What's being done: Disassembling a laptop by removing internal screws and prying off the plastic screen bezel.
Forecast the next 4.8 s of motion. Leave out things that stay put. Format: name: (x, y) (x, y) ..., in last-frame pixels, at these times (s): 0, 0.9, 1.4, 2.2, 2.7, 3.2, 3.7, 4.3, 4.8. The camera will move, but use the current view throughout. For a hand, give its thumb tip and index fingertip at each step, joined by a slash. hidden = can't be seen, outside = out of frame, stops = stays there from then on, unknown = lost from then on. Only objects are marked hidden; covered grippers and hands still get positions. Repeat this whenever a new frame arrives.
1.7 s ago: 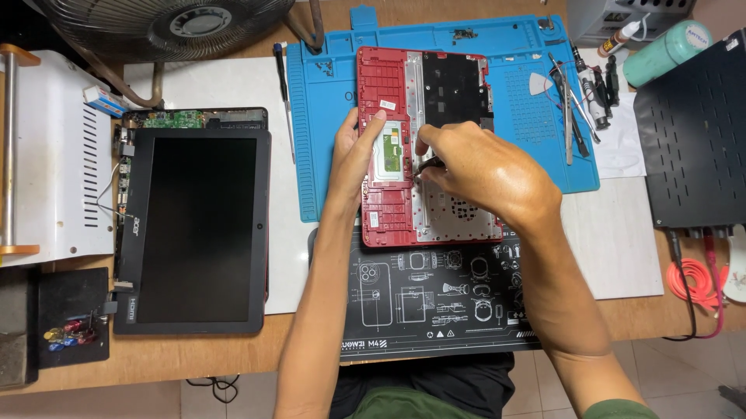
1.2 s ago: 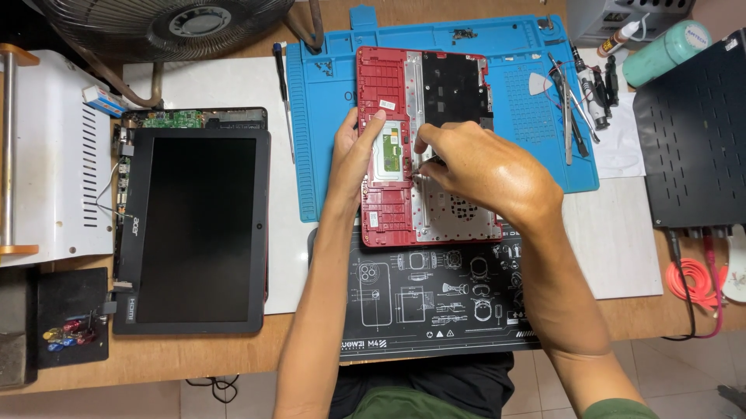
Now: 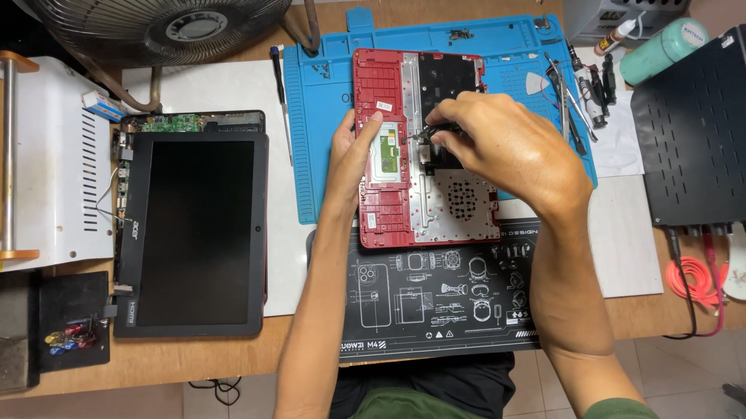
red laptop palmrest with keyboard backplate: (424, 149) (423, 149) (424, 149) (424, 148) (425, 148) (425, 148) (430, 139) (427, 145) (440, 152)
black and silver precision screwdriver: (438, 129) (436, 133) (438, 135) (450, 130) (450, 129) (451, 127) (458, 116) (476, 109) (526, 81)
left hand: (371, 117)/(361, 109) (380, 114)/(372, 97) (378, 114)/(353, 105) (378, 115)/(351, 108) (389, 138)/(352, 104) (391, 138)/(356, 102) (396, 134)/(358, 94) (362, 108)/(378, 124) (378, 122)/(377, 133)
right hand: (445, 139)/(438, 124) (436, 144)/(433, 136) (441, 145)/(434, 131) (449, 142)/(447, 131) (445, 143)/(448, 132) (446, 139)/(450, 134) (453, 125)/(459, 114) (462, 117)/(469, 105) (521, 87)/(524, 83)

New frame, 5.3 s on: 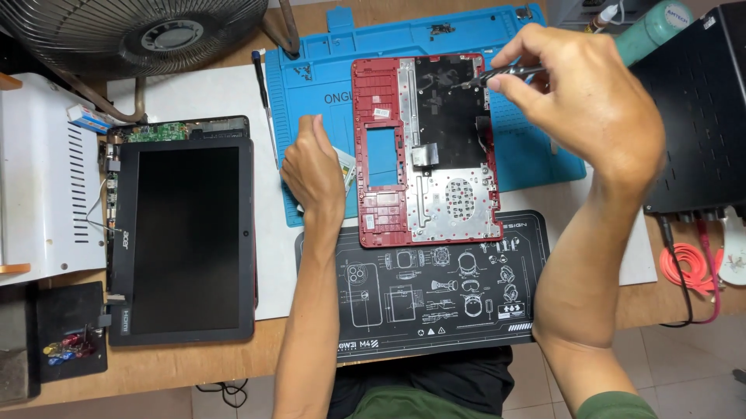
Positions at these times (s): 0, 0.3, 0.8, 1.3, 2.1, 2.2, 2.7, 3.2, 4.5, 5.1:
touchpad module with green circuit board: (336, 175) (334, 175) (359, 188) (361, 188) (431, 146) (449, 136) (446, 106) (465, 93) (399, 123) (482, 156)
black and silver precision screwdriver: (504, 73) (478, 85) (428, 110) (513, 60) (716, 32) (715, 30) (695, 30) (681, 33) hidden (547, 172)
left hand: (317, 120)/(317, 128) (314, 113)/(322, 118) (393, 134)/(398, 123) (384, 127)/(384, 135) (470, 101)/(466, 102) (491, 95)/(485, 98) (461, 77)/(476, 93) (483, 56)/(495, 59) (411, 24)/(426, 47) (463, 66)/(487, 103)
right hand: (498, 85)/(501, 76) (466, 95)/(474, 86) (423, 121)/(427, 106) (495, 68)/(501, 60) outside/(708, 41) outside/(694, 38) outside/(674, 44) outside/(676, 50) (619, 17)/(660, 54) (497, 184)/(515, 172)

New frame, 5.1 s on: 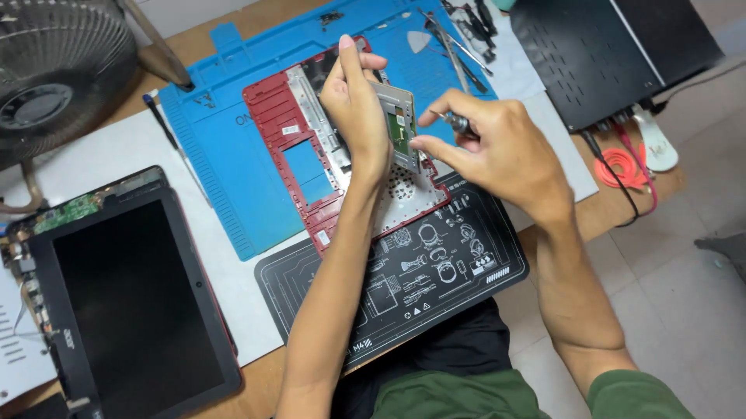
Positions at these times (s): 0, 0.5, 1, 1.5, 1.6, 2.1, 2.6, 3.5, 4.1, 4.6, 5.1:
red laptop palmrest with keyboard backplate: (346, 147) (346, 147) (346, 147) (346, 147) (346, 147) (346, 147) (346, 147) (317, 176) (181, 365) outside outside
touchpad module with green circuit board: (395, 126) (494, 180) (516, 162) (541, 118) (538, 119) (534, 125) stops
black and silver precision screwdriver: (456, 121) (536, 232) (556, 197) (567, 153) (566, 153) (518, 192) (466, 199) (438, 232) (267, 320) (223, 322) (246, 298)
Acer laptop screen assembly: (126, 308) (126, 308) (126, 308) (126, 308) (126, 308) (126, 308) (126, 308) (126, 308) (126, 308) (126, 308) (169, 289)
left hand: (343, 44)/(382, 73) (453, 111)/(478, 151) (512, 144)/(509, 144) (497, 115)/(496, 103) (493, 111)/(496, 99) (398, 72)/(411, 66) (302, 264)/(304, 243) (274, 283)/(251, 252) outside outside outside
right hand: (416, 147)/(428, 130) (497, 218)/(503, 209) (508, 200)/(548, 166) (527, 150)/(569, 132) (526, 148)/(568, 130) (486, 183)/(490, 170) (435, 198)/(436, 184) (423, 215)/(411, 214) (249, 336)/(241, 333) (193, 356)/(219, 319) (217, 321)/(237, 276)

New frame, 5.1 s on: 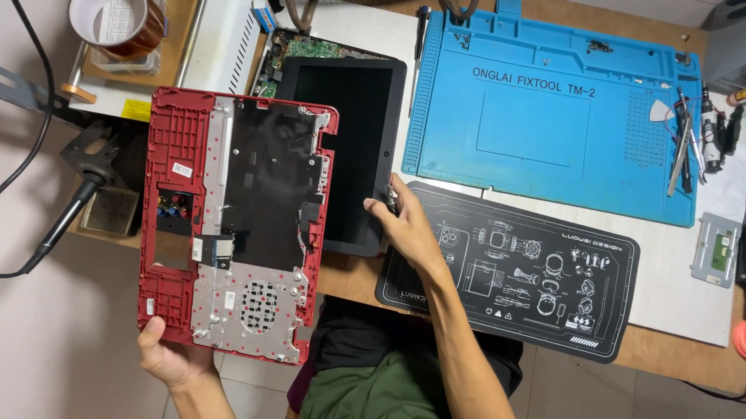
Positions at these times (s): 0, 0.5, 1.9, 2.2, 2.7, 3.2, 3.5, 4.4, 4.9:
red laptop palmrest with keyboard backplate: (233, 225) (239, 207) (311, 157) (322, 153) (326, 148) (313, 144) (309, 142) (319, 134) (319, 134)
black and silver precision screwdriver: (393, 201) (552, 255) (614, 326) (611, 326) (611, 325) (620, 329) (622, 331) (592, 322) (656, 257)
Acer laptop screen assembly: (338, 154) (468, 179) (550, 232) (528, 240) (536, 241) (544, 247) (547, 248) (503, 250) (486, 238)
left hand: (155, 321)/(156, 274) (159, 298)/(170, 263) (221, 236)/(197, 213) (328, 231)/(296, 196) (369, 213)/(322, 129) (371, 195)/(309, 120) (375, 187)/(307, 123) (463, 241)/(444, 204) (452, 240)/(443, 208)
right hand: (368, 200)/(393, 182) (517, 239)/(527, 208) (589, 303)/(586, 268) (583, 305)/(574, 272) (587, 305)/(579, 268) (594, 309)/(590, 272) (597, 312)/(596, 276) (567, 311)/(569, 283) (635, 252)/(626, 229)

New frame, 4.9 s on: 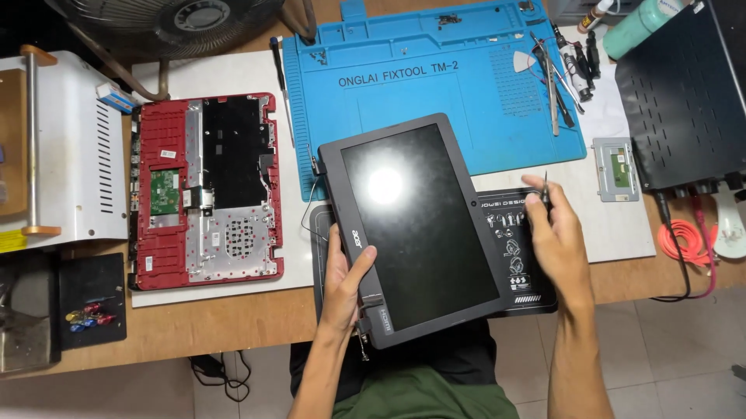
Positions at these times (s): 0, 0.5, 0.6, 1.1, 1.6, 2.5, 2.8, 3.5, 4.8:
black and silver precision screwdriver: (545, 200) (450, 89) (440, 80) (425, 25) (424, 13) stops
Acer laptop screen assembly: (408, 230) (410, 235) (412, 235) (413, 234) (415, 231) (402, 192) (398, 138) (403, 100) (391, 94)
left hand: (367, 248)/(351, 219) (380, 247)/(365, 214) (380, 247)/(367, 214) (380, 246)/(366, 212) (381, 243)/(366, 208) (385, 244)/(370, 231) (399, 202)/(375, 176) (428, 189)/(432, 167) (469, 69)/(424, 81)
right hand: (530, 201)/(519, 182) (442, 94)/(438, 79) (431, 82)/(426, 67) (440, 46)/(408, 11) (445, 46)/(434, 32) (459, 49)/(442, 61) (472, 102)/(444, 94) (489, 87)/(477, 63) (517, 58)/(517, 36)

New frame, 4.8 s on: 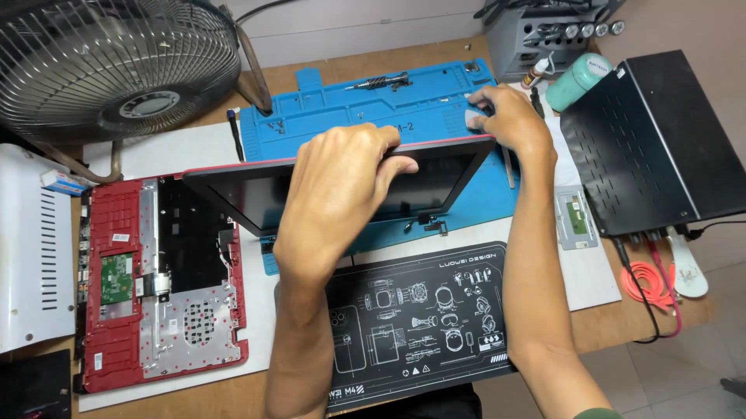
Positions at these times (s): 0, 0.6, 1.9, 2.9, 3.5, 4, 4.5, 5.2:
pale triangular pry pick: (474, 119) (474, 120) (509, 122) (508, 119) (505, 121) stops
left hand: (418, 160)/(375, 175) (417, 157)/(376, 169) (457, 149)/(440, 142) stops
right hand: (471, 122)/(470, 102) (470, 129)/(473, 118) (496, 134)/(493, 124) (495, 131)/(493, 122) (491, 132)/(490, 124) stops

